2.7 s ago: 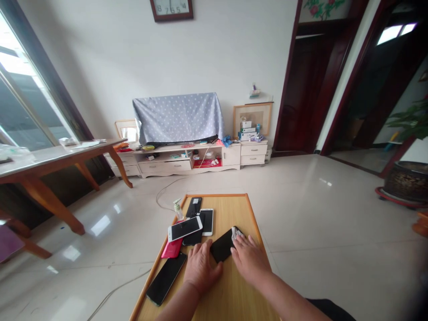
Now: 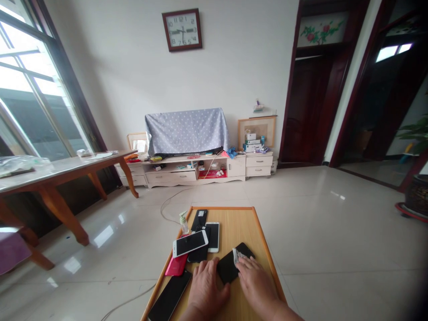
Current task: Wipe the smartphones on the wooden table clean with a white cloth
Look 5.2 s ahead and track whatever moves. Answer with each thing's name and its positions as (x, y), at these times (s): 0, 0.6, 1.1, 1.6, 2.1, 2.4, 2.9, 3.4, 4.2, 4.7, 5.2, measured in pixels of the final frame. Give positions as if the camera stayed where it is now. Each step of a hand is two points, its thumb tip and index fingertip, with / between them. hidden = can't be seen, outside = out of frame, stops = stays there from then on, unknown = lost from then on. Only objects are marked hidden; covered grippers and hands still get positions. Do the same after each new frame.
blue-purple smartphone: (234, 263) (234, 262) (235, 259) (236, 259) (236, 257) (232, 261) (232, 264) (232, 265) (238, 263) (245, 259) (241, 259)
small white cloth: (237, 257) (242, 254) (225, 265) (223, 264) (222, 260) (241, 244) (239, 259) (238, 255) (248, 254) (258, 248) (260, 243)
left hand: (225, 285)/(220, 259) (226, 283)/(221, 259) (225, 281)/(222, 261) (223, 283)/(222, 260) (223, 281)/(219, 255) (225, 283)/(219, 256) (223, 290)/(218, 263) (227, 292)/(219, 264) (236, 291)/(228, 268) (237, 276)/(232, 274) (232, 257)/(229, 260)
right hand: (242, 270)/(235, 263) (248, 249)/(244, 247) (229, 272)/(226, 262) (223, 274)/(223, 260) (220, 269)/(219, 255) (235, 257)/(237, 245) (234, 273)/(235, 259) (235, 273)/(235, 260) (245, 270)/(244, 258) (264, 249)/(258, 248) (265, 247)/(260, 243)

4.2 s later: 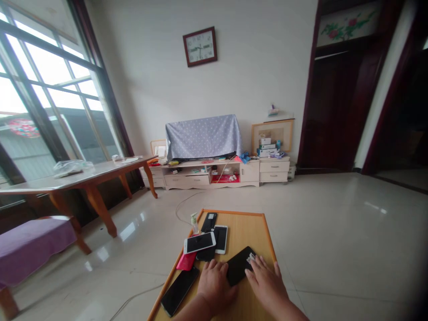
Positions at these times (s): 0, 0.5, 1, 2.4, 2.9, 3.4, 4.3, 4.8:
small white cloth: (251, 259) (262, 254) (264, 250) (237, 259) (245, 256) (243, 254) (236, 257) (234, 254)
left hand: (237, 290)/(231, 269) (238, 277)/(235, 275) (234, 258)/(233, 261) (229, 284)/(224, 262) unknown
right hand: (248, 274)/(248, 263) (267, 255)/(261, 254) (269, 254)/(264, 250) (236, 273)/(232, 263) (241, 266)/(241, 256) (242, 264)/(241, 253) (233, 269)/(233, 256) (233, 264)/(232, 254)

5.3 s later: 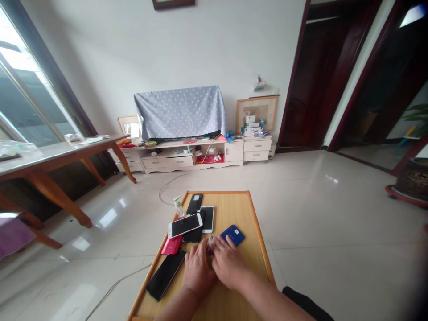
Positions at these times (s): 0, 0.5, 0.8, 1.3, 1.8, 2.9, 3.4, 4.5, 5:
blue-purple smartphone: (227, 242) (226, 242) (223, 244) (224, 245) (224, 245) (225, 245) (226, 241) (223, 243) (228, 252)
small white cloth: (211, 243) (214, 248) (233, 231) (237, 234) (234, 236) (216, 242) (209, 245) (235, 231) (228, 234)
left hand: (213, 261)/(208, 240) (212, 262)/(208, 241) (216, 263)/(210, 242) (215, 264)/(210, 244) (216, 264)/(210, 244) (215, 262)/(210, 244) (212, 262)/(208, 243) (216, 263)/(212, 245) (219, 271)/(222, 251)
right hand: (213, 254)/(211, 239) (214, 259)/(212, 244) (230, 241)/(232, 230) (234, 245)/(236, 234) (233, 250)/(232, 237) (218, 251)/(214, 239) (211, 257)/(205, 244) (234, 243)/(233, 232) (231, 249)/(225, 234)

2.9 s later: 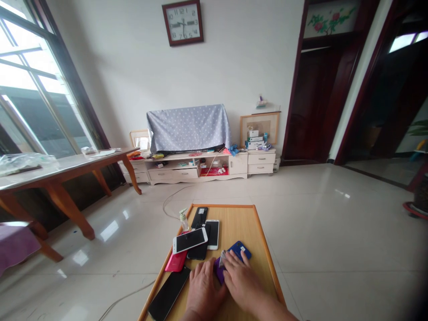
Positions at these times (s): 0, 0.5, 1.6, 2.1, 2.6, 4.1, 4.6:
blue-purple smartphone: (232, 262) (234, 257) (231, 260) (235, 271) (235, 263) (230, 268) (228, 263)
small white cloth: (223, 259) (216, 261) (242, 247) (235, 250) (241, 258) (225, 269) (236, 253)
left hand: (222, 281)/(216, 260) (219, 281)/(215, 259) (223, 282)/(219, 261) (226, 291)/(229, 268) (226, 282)/(222, 263) (222, 283)/(221, 262) (222, 284)/(218, 262)
right hand: (226, 269)/(221, 256) (218, 274)/(212, 261) (242, 261)/(241, 248) (239, 267)/(232, 250) (240, 277)/(239, 260) (230, 275)/(224, 267) (238, 260)/(235, 254)

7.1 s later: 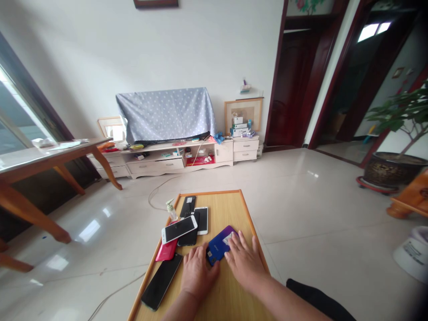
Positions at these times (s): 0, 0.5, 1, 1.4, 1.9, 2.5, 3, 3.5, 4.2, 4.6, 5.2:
small white cloth: (228, 240) (226, 246) (214, 250) (222, 235) (222, 234) (208, 245) (212, 238) (213, 238) (214, 248) (217, 254) (222, 239)
left hand: (215, 262)/(209, 244) (214, 262)/(209, 245) (211, 264)/(209, 246) (211, 264)/(207, 245) (212, 271)/(208, 248) (212, 269)/(206, 249) (211, 270)/(206, 249) (211, 269)/(206, 249) stops
right hand: (227, 252)/(227, 238) (225, 260)/(224, 244) (214, 265)/(212, 247) (215, 249)/(217, 236) (218, 245)/(220, 233) (206, 257)/(204, 247) (210, 249)/(210, 241) (211, 251)/(210, 240) (215, 259)/(211, 248) (219, 269)/(215, 252) (221, 250)/(219, 240)

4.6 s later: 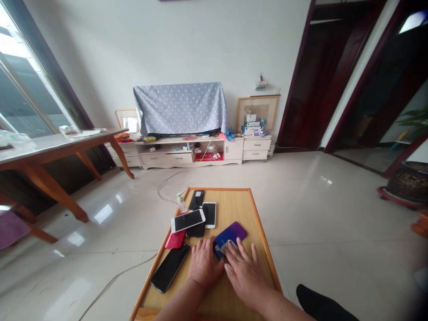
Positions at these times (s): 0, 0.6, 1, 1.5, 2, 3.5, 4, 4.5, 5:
small white cloth: (226, 248) (231, 234) (217, 237) (235, 235) (235, 236) (241, 231) (233, 230) (233, 222) (242, 227)
right hand: (228, 262)/(224, 246) (231, 244)/(228, 235) (218, 249)/(211, 241) (231, 249)/(231, 236) (230, 244)/(229, 238) (240, 240)/(241, 229) (230, 239)/(230, 230) (230, 230)/(230, 222) (241, 236)/(240, 227)

